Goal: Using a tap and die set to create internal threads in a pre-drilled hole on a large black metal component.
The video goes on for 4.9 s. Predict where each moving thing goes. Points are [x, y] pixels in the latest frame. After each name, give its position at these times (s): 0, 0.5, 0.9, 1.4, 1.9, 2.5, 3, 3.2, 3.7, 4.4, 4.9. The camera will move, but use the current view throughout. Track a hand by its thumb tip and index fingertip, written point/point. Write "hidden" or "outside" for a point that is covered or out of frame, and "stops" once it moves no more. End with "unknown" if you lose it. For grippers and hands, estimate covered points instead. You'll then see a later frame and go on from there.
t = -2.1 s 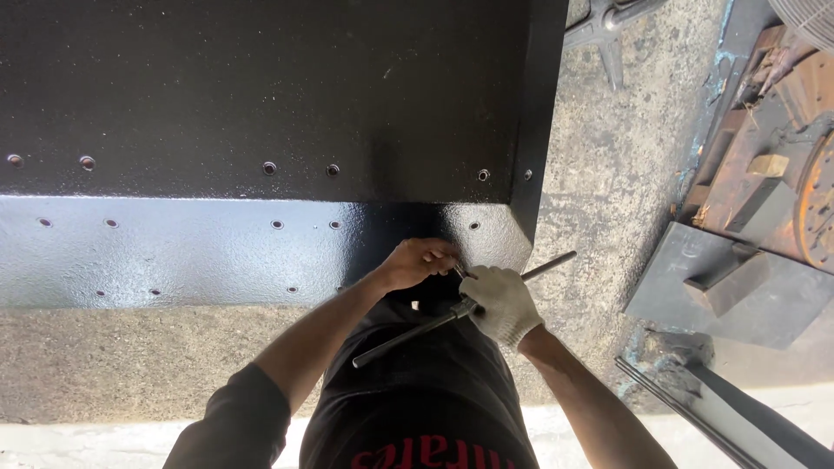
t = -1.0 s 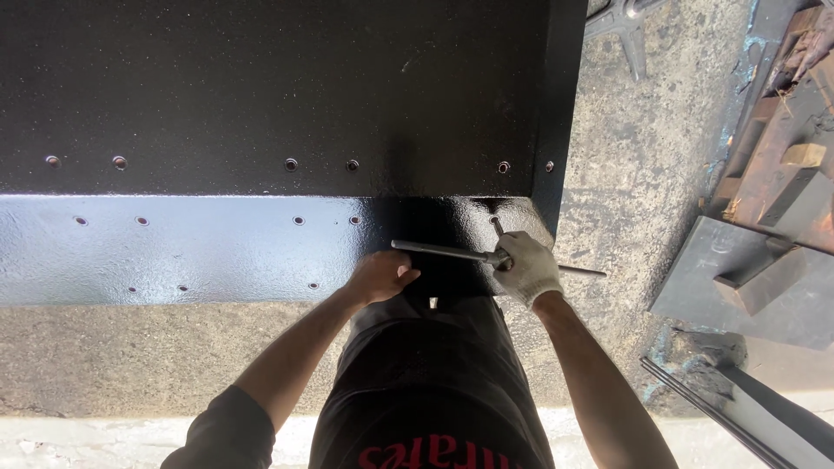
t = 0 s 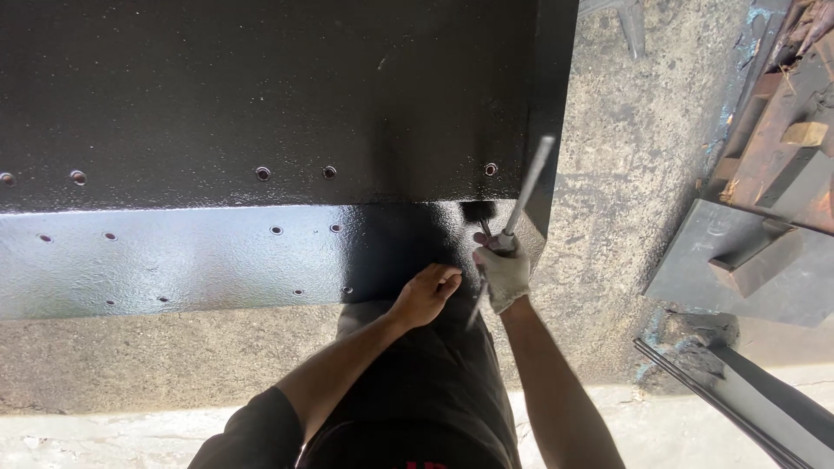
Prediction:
long steel tap wrench with tap: [504, 244] [495, 255] [480, 254] [516, 239] [507, 250] [512, 239] [468, 267] [477, 260] [507, 245] [491, 264] [495, 239]
left hand: [460, 282]/[457, 278] [457, 270]/[452, 267] [462, 259]/[451, 249] [467, 309]/[455, 295] [461, 302]/[459, 293] [482, 301]/[490, 302] [562, 312]/[566, 310] [540, 319]/[536, 320] [463, 283]/[462, 283] [454, 266]/[444, 268] [476, 293]/[483, 292]
right hand: [479, 248]/[486, 241] [494, 285]/[519, 271] [469, 259]/[495, 254] [478, 234]/[482, 237] [489, 273]/[493, 264] [484, 247]/[491, 243] [472, 277]/[480, 246] [472, 269]/[486, 240] [478, 243]/[483, 241] [477, 273]/[498, 242] [491, 261]/[502, 254]

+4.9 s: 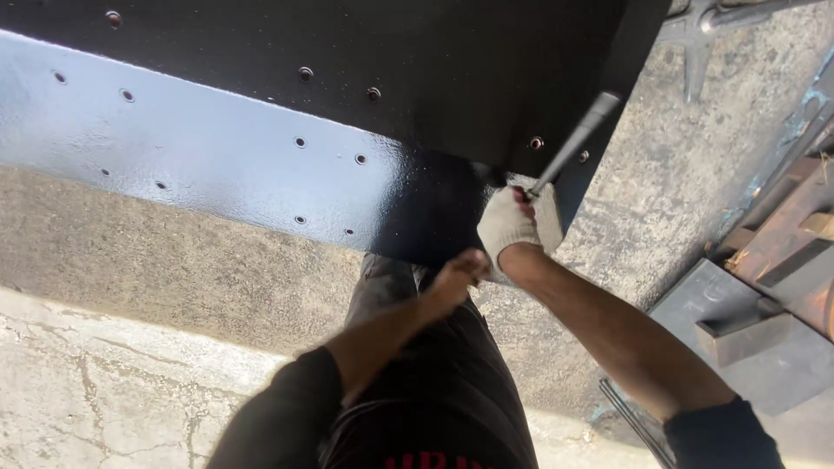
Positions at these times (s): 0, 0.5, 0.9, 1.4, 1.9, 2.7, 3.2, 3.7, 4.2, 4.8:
long steel tap wrench with tap: [519, 215] [507, 227] [519, 216] [508, 235] [520, 227] [519, 211] [529, 231] [506, 239] [533, 215] [520, 237]
left hand: [484, 264]/[489, 267] [466, 228]/[462, 227] [485, 258]/[495, 264] [463, 235]/[461, 225] [468, 259]/[464, 246] [523, 180]/[539, 165] [453, 227]/[435, 223] [468, 172]/[466, 131] [381, 168]/[328, 88] [379, 169]/[326, 90]
right hand: [508, 236]/[521, 231] [508, 227]/[522, 222] [520, 239]/[530, 227] [502, 240]/[521, 226] [501, 214]/[505, 216] [493, 214]/[511, 210] [516, 237]/[513, 242] [507, 283]/[501, 301] [541, 119]/[482, 104] [558, 264]/[573, 271]

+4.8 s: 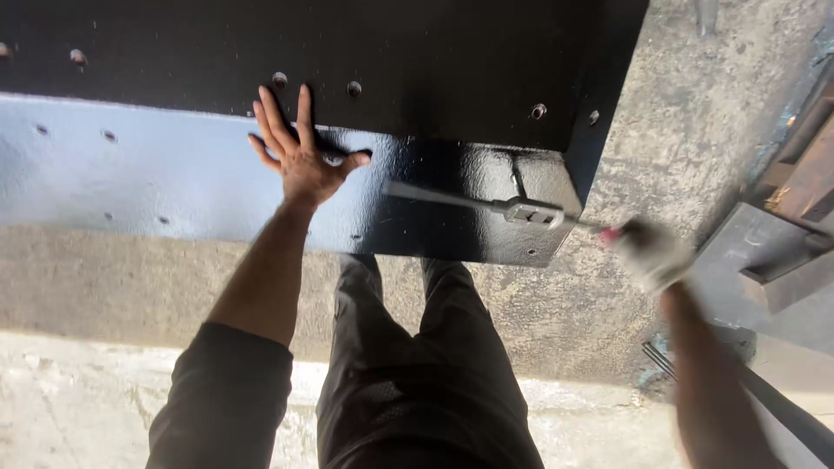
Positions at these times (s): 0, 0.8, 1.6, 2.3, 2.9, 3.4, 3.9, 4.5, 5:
long steel tap wrench with tap: [533, 212] [526, 209] [541, 197] [529, 207] [511, 207] [534, 203] [520, 206] [530, 220] [522, 216]
left hand: [372, 164]/[302, 90] [365, 167]/[302, 96] [367, 164]/[304, 99] [452, 251]/[444, 259] [583, 264]/[585, 254] [637, 145]/[627, 151] [423, 261]/[418, 268] [345, 243]/[346, 241] [351, 204]/[355, 202]
right hand: [579, 235]/[597, 240] [502, 117]/[533, 130] [516, 89]/[474, 79] [595, 157]/[632, 171] [432, 212]/[423, 224] [461, 251]/[453, 240] [661, 101]/[645, 94] [571, 239]/[576, 222] [469, 249]/[475, 226]

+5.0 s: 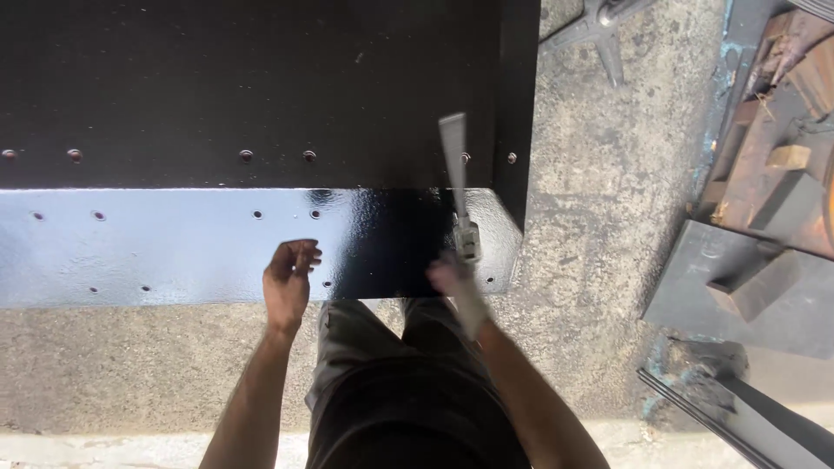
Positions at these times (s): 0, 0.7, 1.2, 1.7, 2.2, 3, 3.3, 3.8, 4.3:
long steel tap wrench with tap: [467, 240] [478, 232] [466, 240] [457, 243] [488, 312] [487, 311] [487, 308] [485, 303] [497, 306]
left hand: [312, 243]/[317, 243] [495, 243]/[508, 238] [425, 240]/[412, 236] [457, 319]/[456, 304] [432, 299]/[433, 290] [386, 261]/[399, 281] [387, 256]/[397, 277] [384, 255]/[390, 275] [440, 315]/[436, 309]
right hand: [423, 274]/[429, 254] [404, 269]/[406, 253] [446, 269]/[443, 248] [449, 246]/[458, 238] [486, 317]/[495, 298] [487, 309]/[496, 289] [489, 307]/[497, 288] [486, 302]/[494, 286] [495, 291]/[495, 293]

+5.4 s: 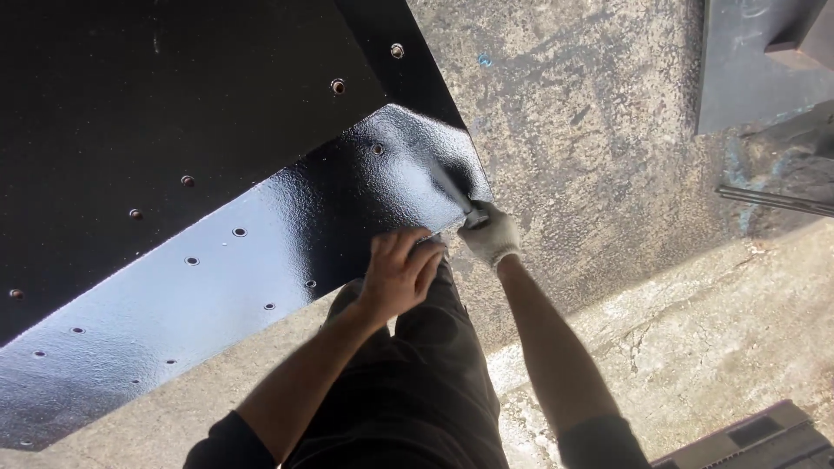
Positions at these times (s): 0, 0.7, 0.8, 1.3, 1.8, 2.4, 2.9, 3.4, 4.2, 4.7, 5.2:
long steel tap wrench with tap: [476, 216] [472, 223] [472, 223] [477, 229] [463, 237] [477, 214] [462, 233] [484, 228] [483, 216] [480, 224] [485, 216]
left hand: [440, 258]/[438, 244] [442, 296]/[433, 295] [443, 297]/[432, 297] [439, 251]/[434, 259] [440, 237]/[430, 241] [457, 273]/[451, 258] [452, 308]/[441, 307] [438, 256]/[433, 253] [445, 260]/[444, 267] [441, 252]/[434, 247] [450, 289]/[447, 274]
right hand: [463, 228]/[468, 208] [477, 223]/[468, 212] [479, 223]/[471, 213] [470, 213]/[468, 211] [469, 229]/[482, 203] [463, 227]/[474, 205] [471, 229]/[480, 215] [478, 210]/[477, 214] [480, 206]/[513, 165] [474, 221]/[477, 201] [464, 227]/[464, 211]

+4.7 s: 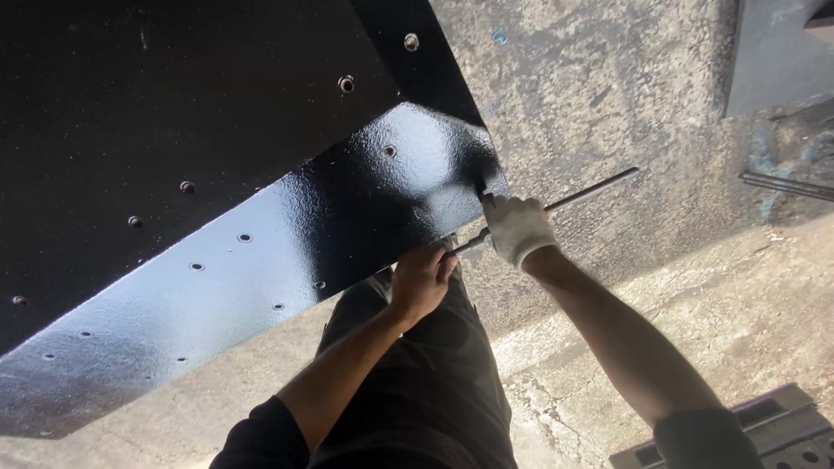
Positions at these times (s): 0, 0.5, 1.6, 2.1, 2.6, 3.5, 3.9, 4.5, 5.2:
left hand: [458, 260]/[450, 253] [467, 301]/[465, 285] [456, 225]/[462, 200] [456, 262]/[446, 260] [456, 262]/[449, 258] [475, 287]/[471, 288] [442, 245]/[433, 250] [446, 246]/[430, 248] [454, 268]/[446, 251]
right hand: [493, 226]/[497, 203] [482, 231]/[482, 213] [482, 221]/[485, 202] [518, 209]/[502, 223] [512, 213]/[499, 207] [475, 229]/[479, 205] [480, 226]/[487, 220] [470, 236]/[491, 203] [478, 218]/[480, 215]

